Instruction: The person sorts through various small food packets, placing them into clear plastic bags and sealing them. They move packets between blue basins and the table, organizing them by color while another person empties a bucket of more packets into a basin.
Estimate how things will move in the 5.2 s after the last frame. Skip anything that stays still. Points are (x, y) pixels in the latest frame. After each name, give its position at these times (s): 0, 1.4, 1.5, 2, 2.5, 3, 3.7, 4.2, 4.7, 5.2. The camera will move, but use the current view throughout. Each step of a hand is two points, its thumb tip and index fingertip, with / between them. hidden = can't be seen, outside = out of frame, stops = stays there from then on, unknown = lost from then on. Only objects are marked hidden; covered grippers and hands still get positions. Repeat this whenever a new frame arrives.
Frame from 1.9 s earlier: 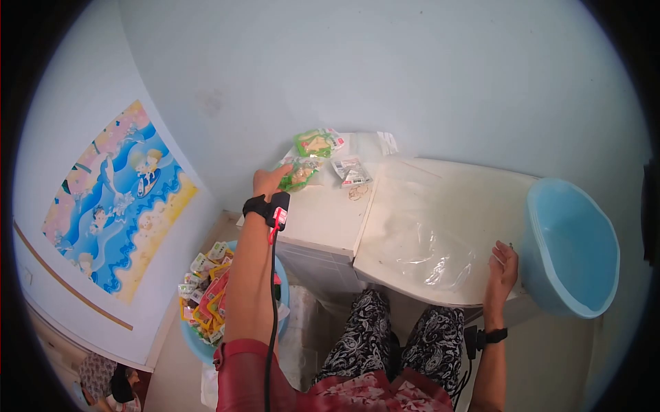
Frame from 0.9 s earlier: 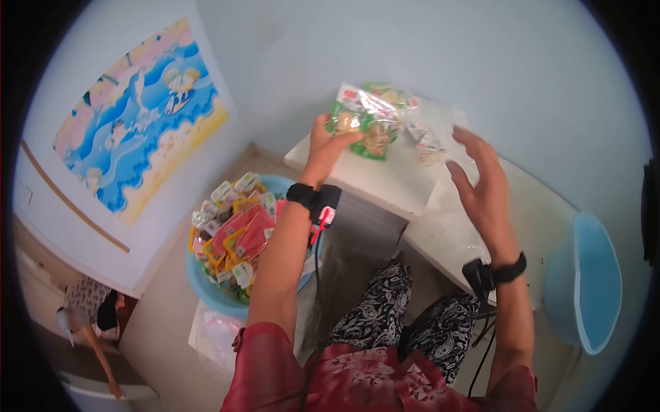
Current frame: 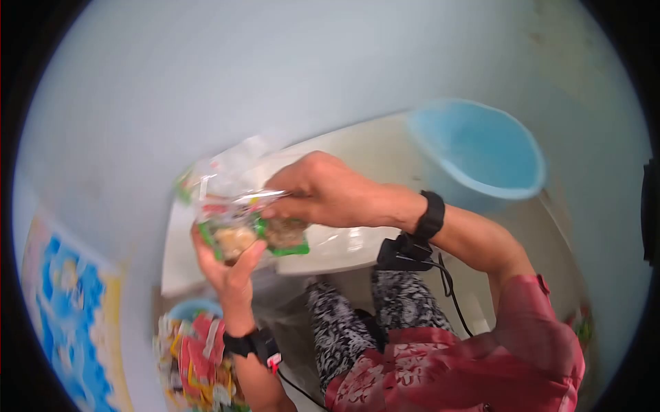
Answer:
clear bag of small green snack packets: (251, 225) (489, 148) stops
clear bag of large green snack packets: (189, 185) (189, 185) (189, 185) (189, 185) (196, 175) (197, 178) (186, 183) (195, 201) (346, 223) (487, 123)
left hand: (259, 243)/(215, 206) (441, 180)/(456, 165) (442, 182)/(455, 164) (415, 171)/(426, 138) (189, 177)/(187, 185) (191, 176)/(184, 188) (180, 181)/(175, 183) (179, 213)/(173, 199) (340, 242)/(315, 212) (423, 194)/(392, 164)
right hand: (273, 212)/(285, 202) (502, 140)/(499, 135) (502, 136)/(498, 129) (483, 154)/(474, 144) (408, 222)/(398, 216) (402, 221)/(396, 214) (402, 222)/(397, 216) (410, 209)/(408, 199) (375, 226)/(366, 214) (496, 116)/(489, 114)

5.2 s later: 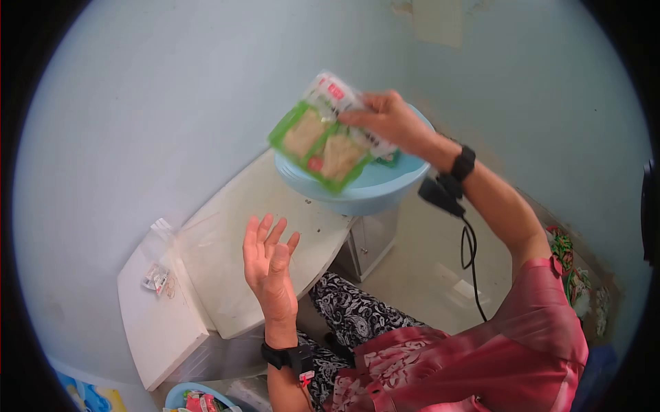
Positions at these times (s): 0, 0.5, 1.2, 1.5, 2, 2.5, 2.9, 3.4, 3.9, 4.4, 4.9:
clear bag of large green snack packets: (328, 134) (382, 141) (369, 155) stops
left hand: (279, 244)/(256, 217) (271, 287)/(254, 269) (236, 319)/(225, 311) (241, 338)/(228, 331) (254, 388)/(244, 381) outside outside outside outside outside outside
right hand: (342, 118)/(339, 117) (376, 132)/(381, 128) (324, 136)/(314, 126) (300, 263)/(293, 262) (290, 262)/(279, 262) (297, 252)/(289, 245) (295, 254)/(288, 248) (299, 247)/(293, 243) (296, 275)/(288, 267) (278, 325)/(267, 326) (289, 314)/(281, 313)

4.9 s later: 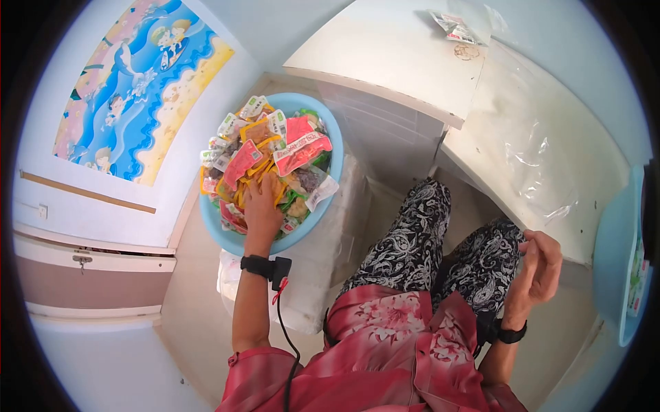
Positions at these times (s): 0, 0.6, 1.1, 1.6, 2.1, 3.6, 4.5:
bunch of yellow snack packets: (266, 187) (224, 194) (425, 169) (535, 137) (522, 132) stops
bunch of yellow snack packets: hidden (256, 178) (256, 178) (256, 178) (256, 178) (259, 164) (493, 171)
yellow chicken wing packet: hidden (234, 212) (415, 210) (543, 155) stops
left hand: (270, 206)/(264, 174) (226, 200)/(221, 188) (450, 195)/(447, 163) (562, 141)/(554, 133) (396, 176)/(398, 151) (255, 162)/(249, 148) (514, 178)/(514, 172)
right hand: (533, 245)/(537, 235) (522, 236)/(525, 225) (554, 216)/(562, 203) (548, 219)/(557, 210) (553, 215)/(554, 203) (547, 211)/(547, 201) (550, 218)/(556, 211)

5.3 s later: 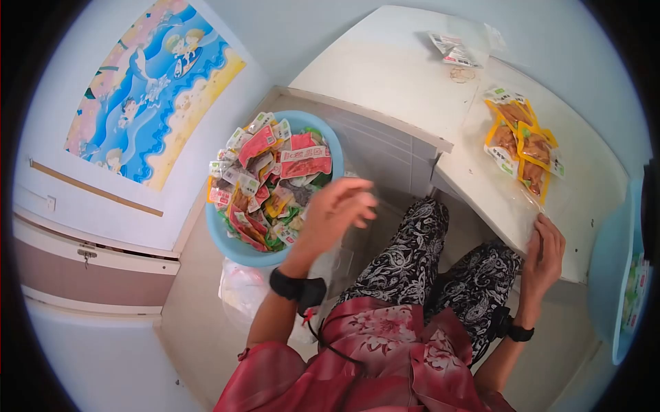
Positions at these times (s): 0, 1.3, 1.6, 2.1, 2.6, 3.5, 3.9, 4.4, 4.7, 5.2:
clear plastic zip bag: (524, 194) (524, 194) (524, 194) (524, 194) (524, 194) (524, 194) (530, 211) (537, 209) (535, 213) (528, 224)
yellow chicken wing packet: (219, 185) (201, 211) (213, 194) (233, 172) (404, 198) (559, 296) (576, 297) (566, 263) (553, 247) (531, 216)
left hand: (364, 197)/(369, 187) (200, 215)/(204, 215) (210, 197)/(212, 193) (233, 175)/(233, 172) (367, 201)/(374, 190) (539, 239)/(541, 225) (543, 226)/(542, 213) (536, 228)/(536, 226) (539, 263)/(550, 249) (530, 307)/(541, 292)
right hand: (538, 235)/(539, 223) (537, 233)/(537, 220) (538, 235)/(537, 221) (539, 234)/(536, 221) (561, 247)/(566, 232) (563, 292)/(558, 286) (579, 305)/(576, 302) (577, 274)/(575, 270) (560, 254)/(558, 248) (542, 256)/(548, 232)

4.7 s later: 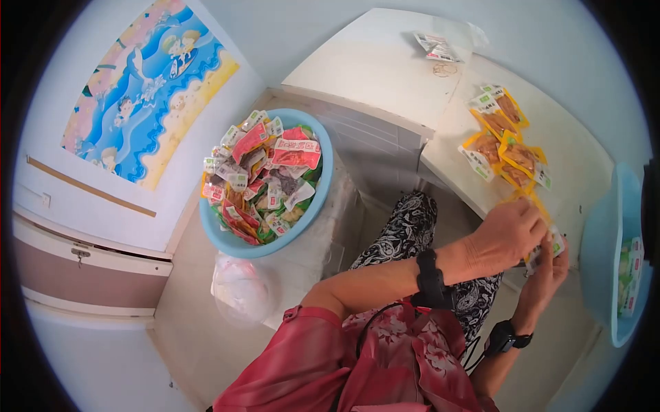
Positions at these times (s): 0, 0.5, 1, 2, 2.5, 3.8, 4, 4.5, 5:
clear plastic zip bag: (521, 196) (515, 207) (486, 202) (548, 212) (550, 222) (502, 181) (500, 179) (480, 181) (505, 164)
bunch of yellow snack packets: (489, 157) (489, 157) (489, 157) (500, 154) (541, 153) stops
bunch of yellow snack packets: (505, 124) (505, 124) (505, 124) (496, 114) (533, 125) (524, 116) stops
yellow chicken wing packet: (541, 229) (518, 201) (474, 206) (548, 230) (550, 229) (477, 173) (475, 174) (459, 187) (458, 147)
left hand: (528, 243)/(537, 229) (522, 286)/(532, 270) (512, 252)/(527, 236) (493, 161)/(525, 137) (541, 141)/(540, 109) (547, 226)/(553, 205) (546, 208)/(554, 200) (549, 162)/(548, 157) (519, 150)/(515, 149)
right hand: (550, 236)/(546, 231) (531, 239)/(536, 215) (506, 203)/(504, 193) (566, 241)/(575, 227) (568, 241)/(576, 231) (523, 188)/(518, 178) (516, 185)/(515, 172) (510, 180)/(509, 176) (532, 191)/(531, 177)

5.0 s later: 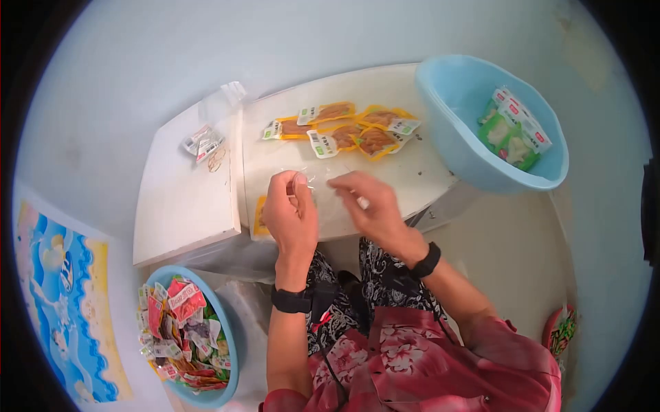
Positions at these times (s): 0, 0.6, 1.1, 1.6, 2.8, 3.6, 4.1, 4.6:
yellow chicken wing packet: (265, 216) (289, 216) stops
yellow chicken wing packet: (377, 142) (379, 137) (380, 201) (400, 244) (303, 188) (291, 184) stops
left hand: (304, 176)/(302, 176) (330, 197)/(306, 180) (356, 207)/(364, 197) (370, 239)/(352, 217) (343, 214)/(340, 201) (308, 227)/(298, 219) (311, 223)/(286, 199) (327, 219)/(303, 185)
right hand: (344, 192)/(333, 183) (394, 149)/(388, 139) (389, 247)/(387, 233) (420, 227)/(414, 221) (319, 183)/(319, 154) (314, 168)/(319, 150) (320, 173)/(325, 161) (353, 168)/(353, 162)

